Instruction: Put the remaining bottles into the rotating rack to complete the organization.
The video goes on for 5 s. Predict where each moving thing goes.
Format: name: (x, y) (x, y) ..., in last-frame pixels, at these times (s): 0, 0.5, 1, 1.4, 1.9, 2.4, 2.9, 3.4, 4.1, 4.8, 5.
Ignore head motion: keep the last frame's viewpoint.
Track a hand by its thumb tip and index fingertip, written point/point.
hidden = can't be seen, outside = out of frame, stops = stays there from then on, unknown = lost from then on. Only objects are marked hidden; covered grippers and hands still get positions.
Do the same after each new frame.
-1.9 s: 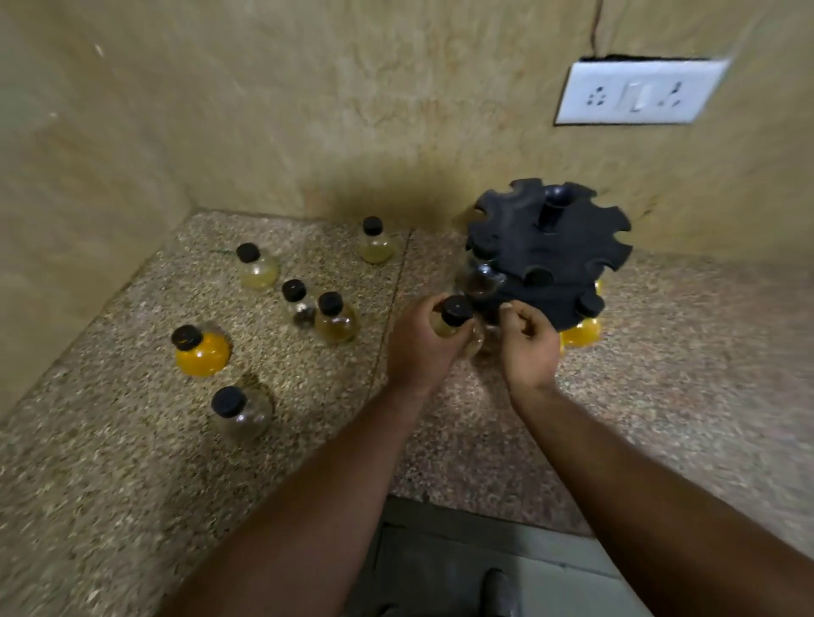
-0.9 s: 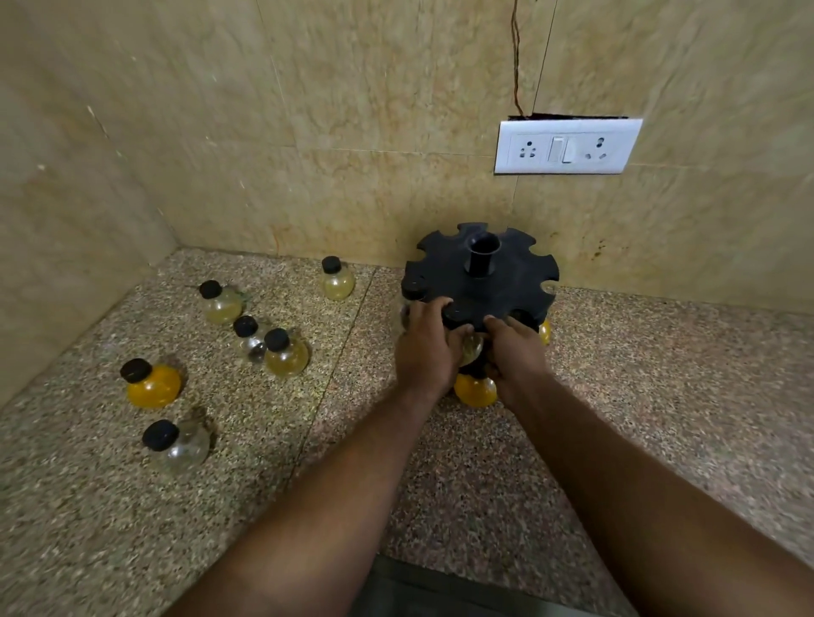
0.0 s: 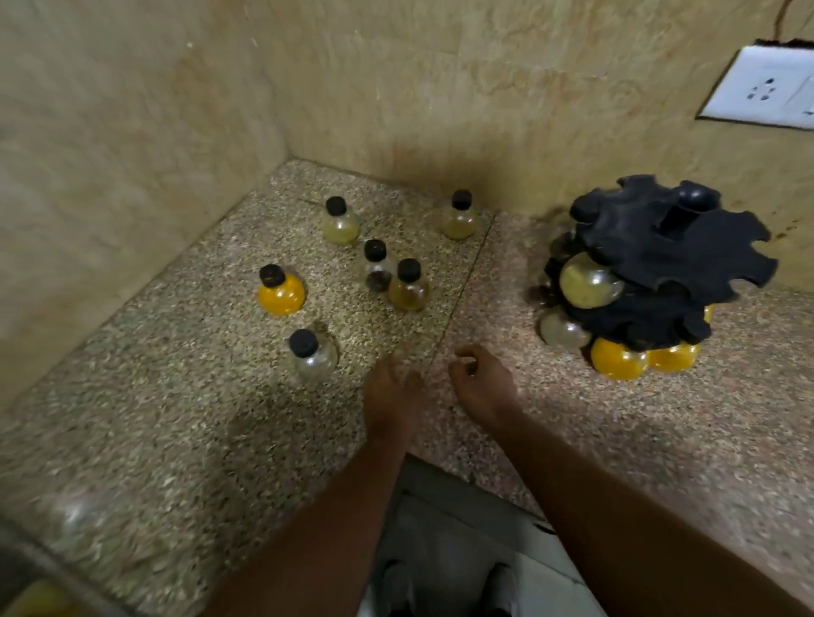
black rotating spice rack: (659, 261) (659, 261) (659, 261) (659, 261) (640, 255) (630, 244) (638, 254) (656, 265) stops
round clear bottle with whitish contents: (313, 355) (302, 357) (323, 347) (454, 326) (626, 325) (666, 313) (622, 288) (589, 267) stops
round bottle with amber contents: (408, 288) (408, 288) (408, 288) (408, 288) (408, 288) (408, 288) (408, 288) (408, 288) (412, 283) (469, 292) (524, 316)
left hand: (412, 367)/(400, 360) (318, 356)/(270, 355) (343, 335)/(320, 324) (474, 321)/(451, 303) (651, 318)/(629, 286) (694, 295)/(664, 264) (640, 270)/(602, 245) (461, 296)/(438, 289) (421, 279)/(405, 256) (490, 287)/(469, 267) (546, 313)/(527, 286)
right hand: (452, 360)/(456, 351) (349, 413)/(382, 360) (359, 386)/(392, 349) (504, 320)/(507, 317) (702, 291)/(678, 301) (697, 286)/(698, 297) (670, 281)/(641, 299) (498, 313)/(502, 312) (399, 357)/(436, 311) (505, 303)/(502, 300) (584, 302)/(570, 331)

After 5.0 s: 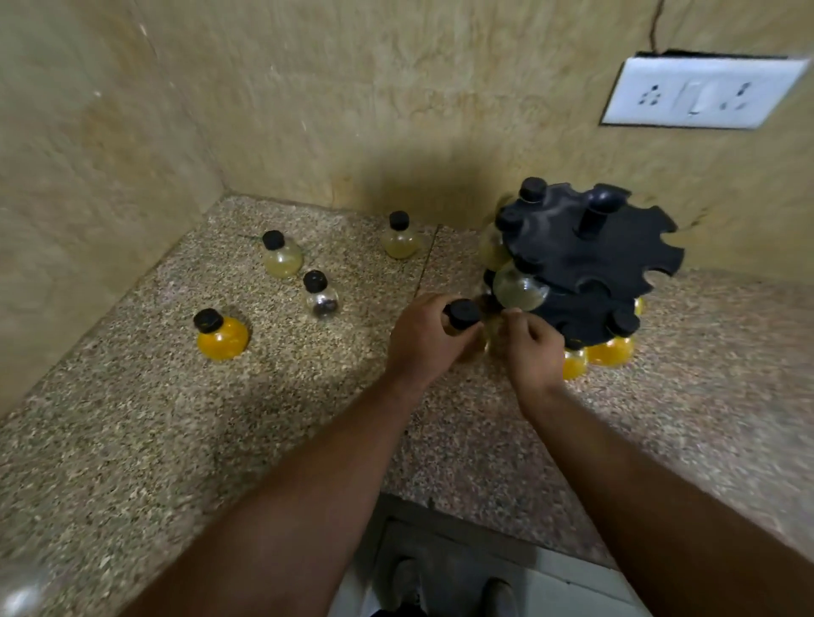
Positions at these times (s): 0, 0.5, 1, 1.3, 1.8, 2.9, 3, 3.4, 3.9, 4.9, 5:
black rotating spice rack: (585, 261) (575, 254) (574, 252) (576, 251) (585, 262) (585, 262) (585, 262) (585, 262) (585, 262) (573, 249) (573, 248)
round bottle with amber contents: (466, 331) (585, 330) (583, 315) (573, 311) (509, 260) stops
round bottle with pale yellow contents: (399, 238) (399, 238) (399, 238) (399, 238) (399, 238) (401, 233) (401, 233) (399, 228) (407, 230) (559, 312) (560, 309)
left hand: (482, 327)/(462, 302) (616, 325)/(585, 289) (603, 298)/(577, 265) (589, 291)/(559, 260) (482, 277)/(463, 255) (405, 228)/(392, 212) (408, 226)/(397, 210) (410, 220)/(396, 205) (427, 226)/(402, 204) (582, 302)/(564, 270) (584, 297)/(563, 265)
right hand: (517, 313)/(508, 342) (640, 286)/(628, 300) (621, 289)/(611, 298) (612, 289)/(594, 293) (520, 301)/(499, 316) (390, 295)/(415, 267) (385, 292)/(414, 264) (391, 286)/(416, 262) (411, 288)/(423, 276) (603, 284)/(591, 292) (602, 285)/(590, 296)

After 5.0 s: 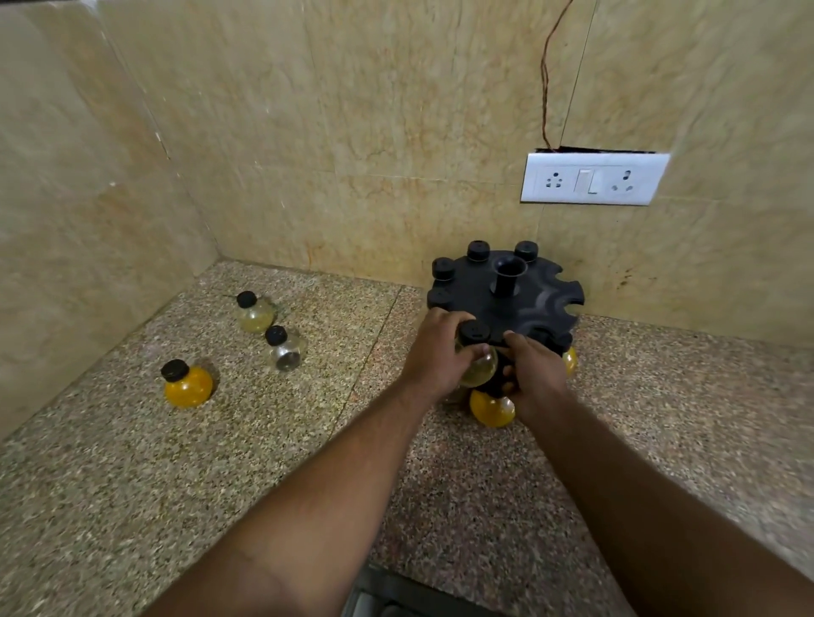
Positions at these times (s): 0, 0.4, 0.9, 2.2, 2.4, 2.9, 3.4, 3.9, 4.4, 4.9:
black rotating spice rack: (505, 305) (510, 305) (509, 332) (509, 332) (509, 332) (509, 332) (515, 306) (516, 309) (521, 311) (519, 333)
round bottle with pale yellow contents: (477, 359) (479, 352) (433, 301) stops
round clear bottle with dark spice: (284, 349) (284, 349) (284, 349) (289, 346) (295, 343) (368, 346) (466, 359) (492, 357) (459, 337) (444, 325)
left hand: (488, 347)/(472, 320) (488, 333)/(465, 314) (409, 328)/(398, 322) (293, 339)/(278, 326) (300, 338)/(284, 324) (377, 345)/(361, 328) (474, 352)/(460, 325) (500, 338)/(484, 313) (464, 324)/(448, 299) (358, 358)/(346, 349)
right hand: (507, 336)/(501, 347) (501, 334)/(498, 345) (428, 360)/(420, 378) (289, 402)/(322, 358) (313, 384)/(333, 356) (397, 352)/(395, 361) (499, 336)/(489, 340) (524, 333)/(514, 343) (494, 340)/(480, 346) (381, 373)/(375, 376)

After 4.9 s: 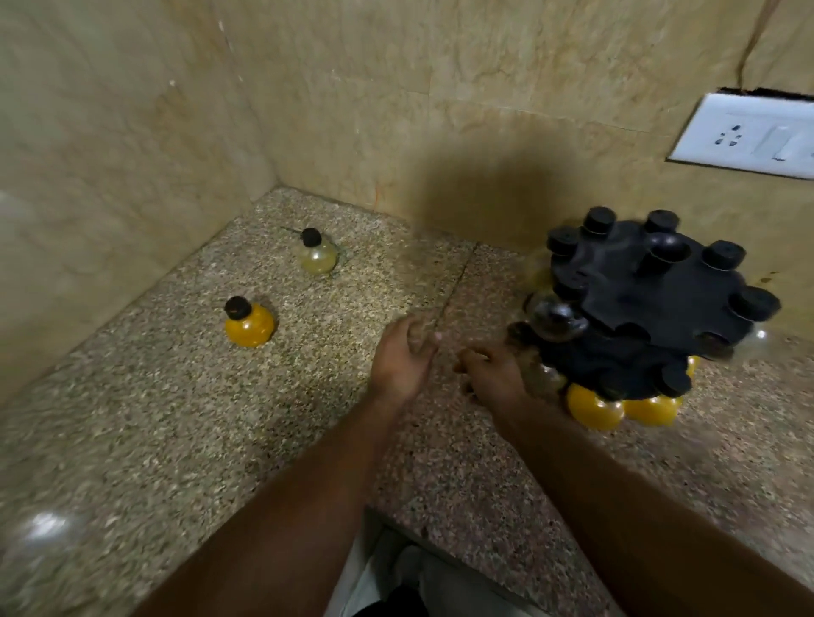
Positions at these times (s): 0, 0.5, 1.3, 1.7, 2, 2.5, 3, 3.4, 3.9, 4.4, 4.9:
black rotating spice rack: (646, 308) (646, 308) (646, 308) (646, 308) (646, 308) (646, 308) (617, 287) (624, 287) (631, 300) (620, 316) (620, 316)
round bottle with orange contents: (248, 323) (248, 323) (258, 319) (297, 310) (361, 307) (539, 367) (605, 360) (612, 358) (558, 309) (543, 286) (543, 286)
left hand: (441, 330)/(423, 314) (302, 340)/(265, 335) (256, 306)/(237, 298) (300, 298)/(269, 282) (370, 294)/(344, 277) (563, 364)/(539, 325) (639, 356)/(618, 311) (646, 347)/(622, 306) (561, 290)/(554, 262) (414, 289)/(412, 278) (318, 281)/(298, 271)
right hand: (465, 350)/(458, 352) (335, 356)/(353, 335) (289, 376)/(309, 325) (323, 334)/(340, 301) (382, 315)/(399, 293) (606, 350)/(587, 357) (682, 335)/(665, 338) (659, 332)/(652, 340) (600, 327)/(576, 344) (449, 302)/(451, 308) (346, 300)/(365, 286)

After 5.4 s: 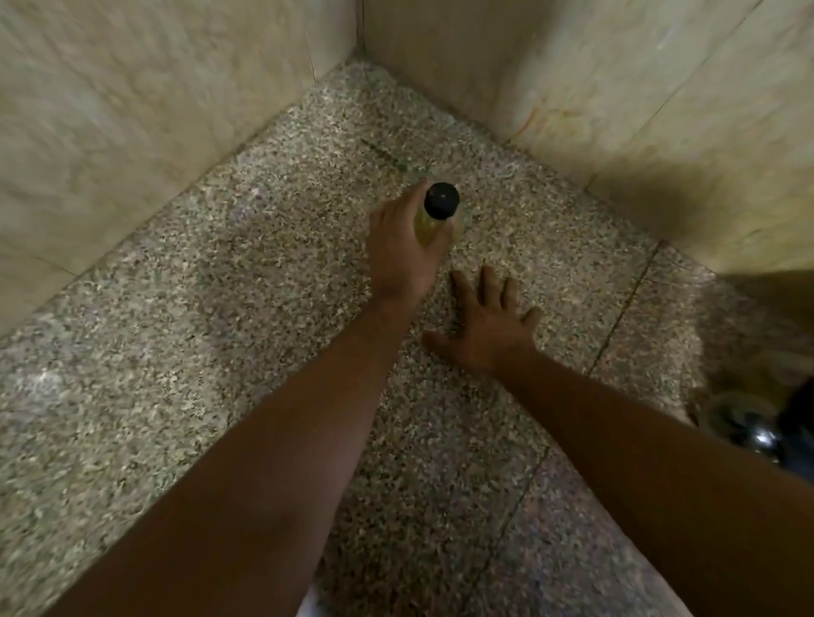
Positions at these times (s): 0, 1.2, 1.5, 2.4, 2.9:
black rotating spice rack: (799, 426) (799, 426) (799, 426) outside outside
round bottle with pale yellow-green contents: (434, 218) (729, 433) outside outside outside
left hand: (451, 223)/(424, 185) (799, 476)/(764, 401) outside outside outside
right hand: (421, 331)/(460, 267) (802, 507)/(765, 484) outside outside outside

